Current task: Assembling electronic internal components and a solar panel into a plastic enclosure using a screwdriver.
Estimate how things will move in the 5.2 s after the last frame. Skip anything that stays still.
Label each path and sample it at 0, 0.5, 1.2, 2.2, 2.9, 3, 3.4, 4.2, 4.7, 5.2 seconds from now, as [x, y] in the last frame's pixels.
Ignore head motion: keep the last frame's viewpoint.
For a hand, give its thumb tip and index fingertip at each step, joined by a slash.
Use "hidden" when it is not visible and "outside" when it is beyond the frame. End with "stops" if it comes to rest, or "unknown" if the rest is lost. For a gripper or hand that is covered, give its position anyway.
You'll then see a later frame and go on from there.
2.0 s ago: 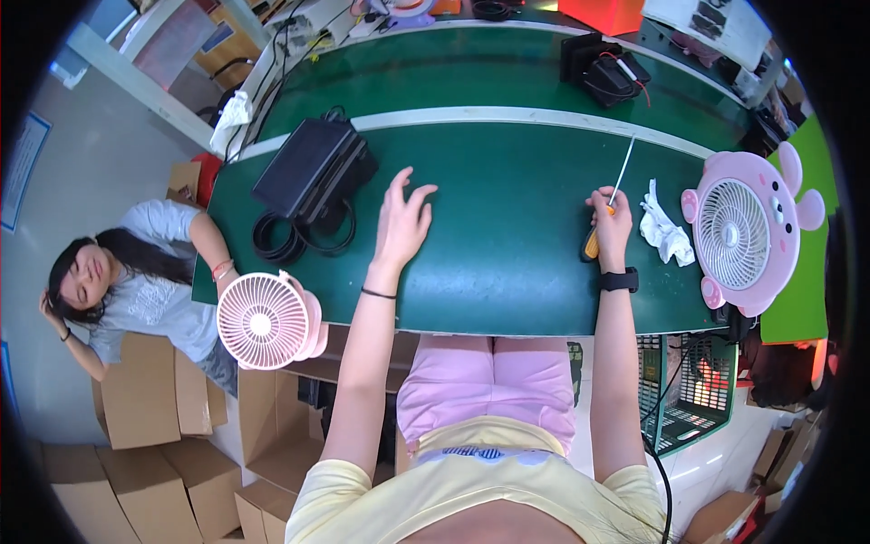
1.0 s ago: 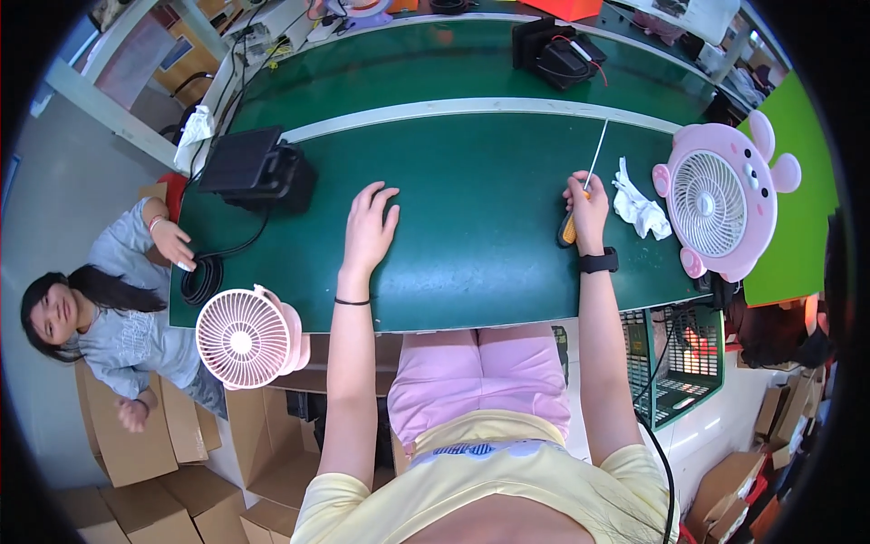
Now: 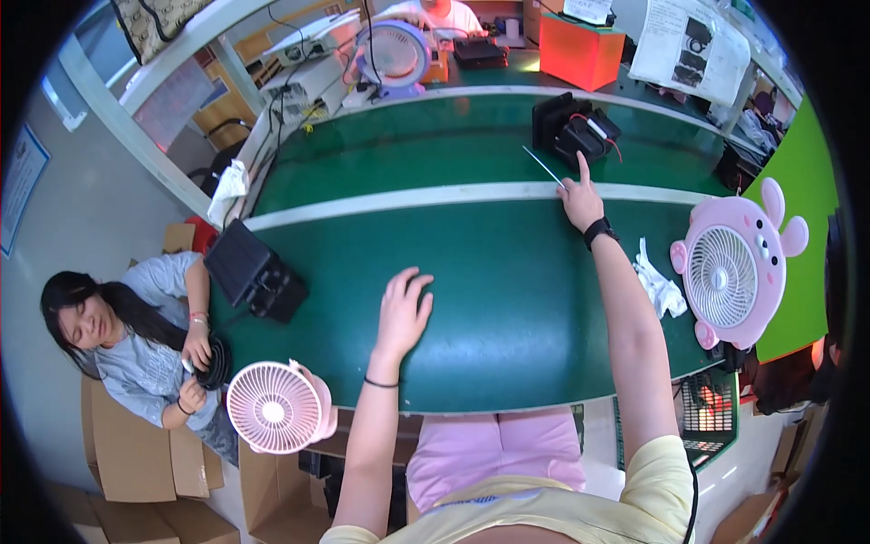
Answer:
orange-handled screwdriver: [563, 188] [554, 198] [489, 362] [587, 384] [578, 393] [577, 394] [576, 393] [573, 390] [573, 392] [587, 289]
black enclosure with solar panel: [575, 132] [561, 143] [506, 298] [513, 359] [506, 358] [507, 357] [504, 356] [506, 356] [503, 357] [509, 374]
coiled black cable: hidden hidden [496, 276] [528, 376] [364, 332] [382, 336] stops
left hand: [429, 295]/[429, 278] [429, 290]/[428, 272] [434, 275]/[428, 257] [521, 390]/[513, 347] [369, 370]/[338, 352] [398, 387]/[378, 368] [485, 436]/[505, 428] [446, 388]/[438, 393] [502, 395]/[497, 387] [510, 391]/[497, 372]
right hand: [560, 189]/[563, 188] [546, 197]/[551, 194] [501, 376]/[493, 382] [579, 376]/[582, 364] [568, 383]/[572, 365] [566, 386]/[571, 365] [566, 383]/[572, 361] [557, 386]/[563, 366] [560, 386]/[564, 366] [556, 285]/[564, 271]

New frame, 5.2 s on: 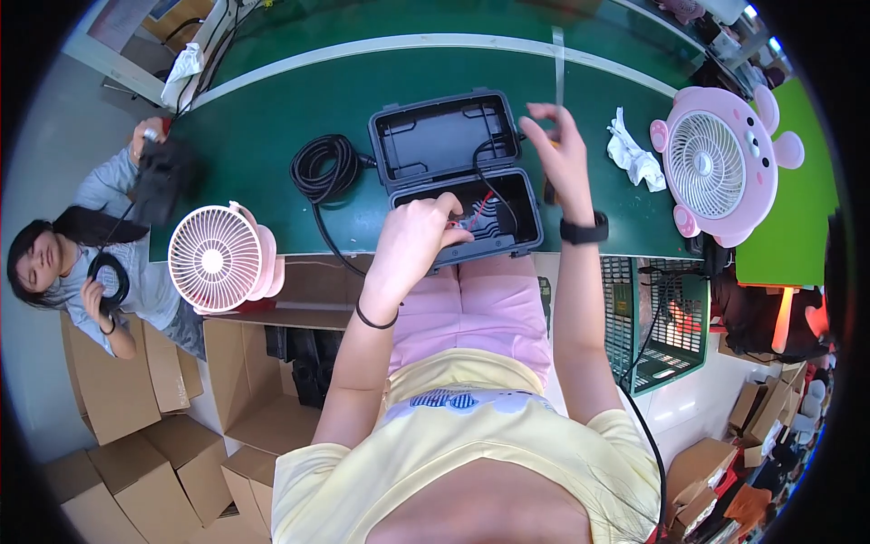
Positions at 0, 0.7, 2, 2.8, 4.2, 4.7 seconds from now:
orange-handled screwdriver: [556, 136] [549, 131] [574, 152] [569, 171] [551, 179] [535, 187]
left hand: [468, 234]/[452, 212] [427, 267]/[382, 227] [481, 262]/[484, 209] [473, 243]/[461, 188] [413, 193]/[385, 156] [411, 185]/[398, 161]
right hand: [520, 125]/[531, 116] [520, 116]/[528, 93] [537, 131]/[540, 116] [530, 150]/[526, 141] [504, 175]/[515, 149] [494, 194]/[516, 174]

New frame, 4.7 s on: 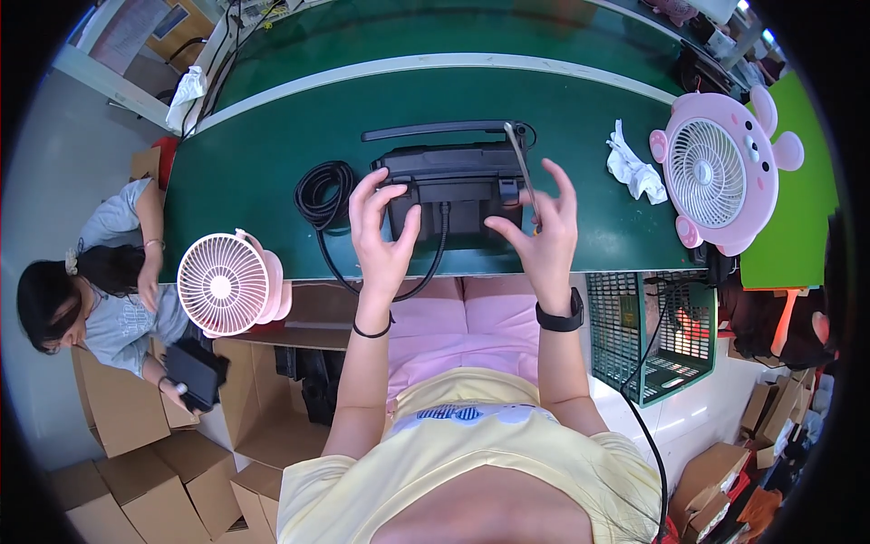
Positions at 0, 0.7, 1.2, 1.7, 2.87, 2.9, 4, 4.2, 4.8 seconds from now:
orange-handled screwdriver: [534, 207] [519, 214] [507, 176] [507, 185] [501, 219] [500, 218] [500, 216] [492, 225] [481, 227]
black enclosure with solar panel: [453, 184] [449, 165] [442, 155] [441, 155] [425, 124] stops
left hand: [413, 209]/[399, 187] [414, 190]/[402, 161] [418, 174]/[422, 145] [409, 185]/[416, 166] [426, 176]/[413, 146] stops
right hand: [495, 215]/[516, 195] [486, 193]/[504, 154] [496, 165]/[499, 136] [503, 179]/[499, 156] [511, 243]/[514, 217] [510, 242]/[513, 217] [507, 242]/[504, 218] [501, 250]/[496, 225] [489, 253]/[482, 227]

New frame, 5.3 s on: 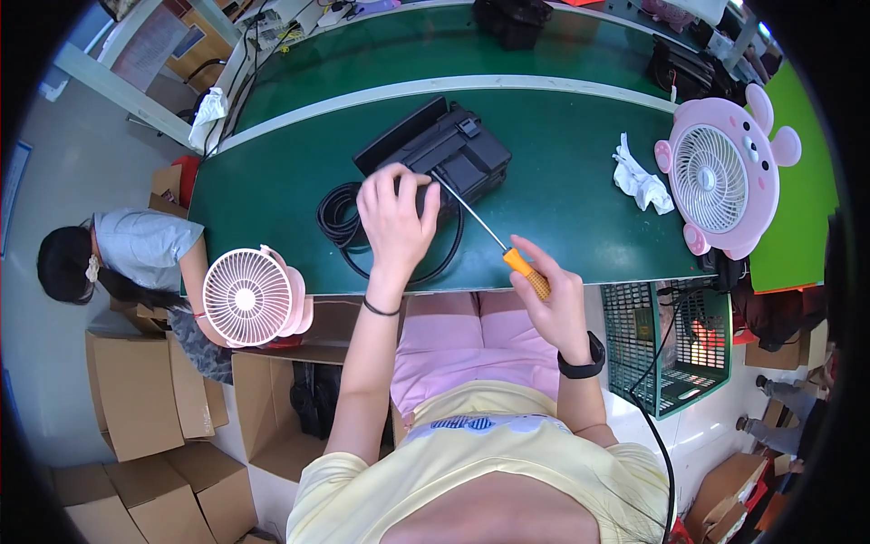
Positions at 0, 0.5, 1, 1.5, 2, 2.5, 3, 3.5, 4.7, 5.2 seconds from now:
orange-handled screwdriver: [507, 252] [588, 225] [575, 202] [601, 215] [579, 199] [570, 208] [568, 214] [553, 231] [551, 214] [575, 241]
black enclosure with solar panel: [436, 156] [436, 174] [461, 231] [483, 237] [377, 186] [292, 150] [276, 146] stops
black enclosure with solar panel: [513, 20] [513, 20] [513, 20] [513, 20] [513, 20] [513, 20] [513, 20] [513, 20] [451, 87] [482, 210]
coiled black cable: [344, 214] [344, 214] [344, 214] [344, 214] [344, 214] [254, 208] [243, 211] hidden [243, 211] [243, 211]
left hand: [434, 188]/[424, 175] [441, 190]/[409, 150] [471, 279]/[476, 265] [496, 288]/[504, 263] [415, 225]/[400, 190] [323, 168]/[298, 144] [308, 167]/[284, 146] [454, 64]/[443, 52] [438, 139]/[432, 134] [514, 314]/[511, 283]
right hand: [515, 276]/[517, 238] [581, 247]/[586, 215] [551, 208]/[564, 186] [566, 216]/[581, 204] [554, 203]/[556, 194] [547, 213]/[547, 204] [547, 221]/[545, 211] [533, 238]/[534, 230] [532, 222]/[531, 215] [556, 247]/[559, 227]

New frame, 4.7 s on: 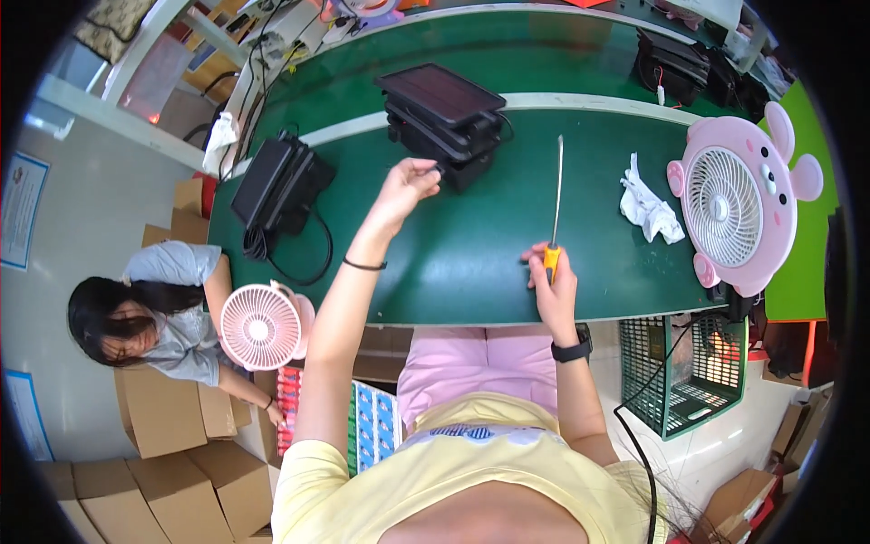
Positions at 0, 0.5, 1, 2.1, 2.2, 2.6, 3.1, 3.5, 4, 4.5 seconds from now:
orange-handled screwdriver: [553, 248] [577, 276] [575, 260] [574, 256] [575, 255] [576, 256] [586, 230] [556, 171] [582, 187] [580, 184]
black enclosure with solar panel: [443, 122] [481, 246] [477, 258] [477, 231] [476, 231] [477, 233] [460, 243] [459, 261] [463, 257] [468, 242]
coiled black cable: hidden hidden [474, 275] [365, 275] stops
left hand: [438, 172]/[434, 163] [508, 352]/[506, 322] [423, 252]/[421, 232] [422, 307]/[440, 299] [442, 320]/[465, 316] [444, 301]/[455, 282] [463, 305]/[449, 283] [452, 331]/[450, 316] [445, 322]/[432, 311] [443, 317]/[407, 273]
right hand: [533, 256]/[533, 248] [557, 282]/[562, 260] [536, 279]/[556, 257] [537, 280]/[557, 255] [538, 280]/[557, 256] [539, 279]/[557, 253] [560, 235]/[566, 231] [521, 195]/[541, 182] [533, 208]/[559, 198] [534, 199]/[558, 193]

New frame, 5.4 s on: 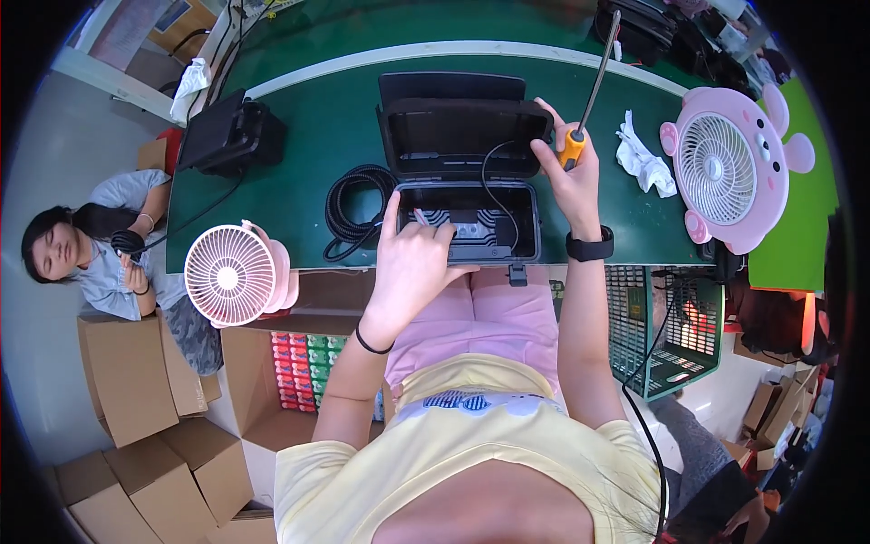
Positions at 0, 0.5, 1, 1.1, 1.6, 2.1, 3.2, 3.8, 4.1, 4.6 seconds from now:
orange-handled screwdriver: [579, 132] [580, 182] [572, 168] [567, 163] [571, 164] [569, 163] [575, 188] [544, 129] [547, 123] [538, 110]
black enclosure with solar panel: [464, 171] [459, 174] [459, 176] [458, 175] [458, 169] [457, 168] [461, 170] [456, 138] [453, 136] [453, 128]
left hand: [473, 266]/[447, 234] [471, 236]/[437, 196] [419, 229]/[400, 203] [418, 227]/[393, 199] [422, 218]/[401, 183] [422, 196]/[394, 164] [424, 205]/[400, 186] [410, 128]/[386, 97] [417, 136]/[399, 97] [412, 125]/[412, 122]
right hand: [534, 142]/[561, 147] [526, 185]/[563, 194] [528, 171]/[558, 183] [526, 167]/[555, 178] [531, 165]/[552, 177] [529, 163]/[552, 175] [514, 192]/[544, 199] [508, 134]/[526, 136] [505, 130]/[527, 134] [501, 115]/[528, 120]

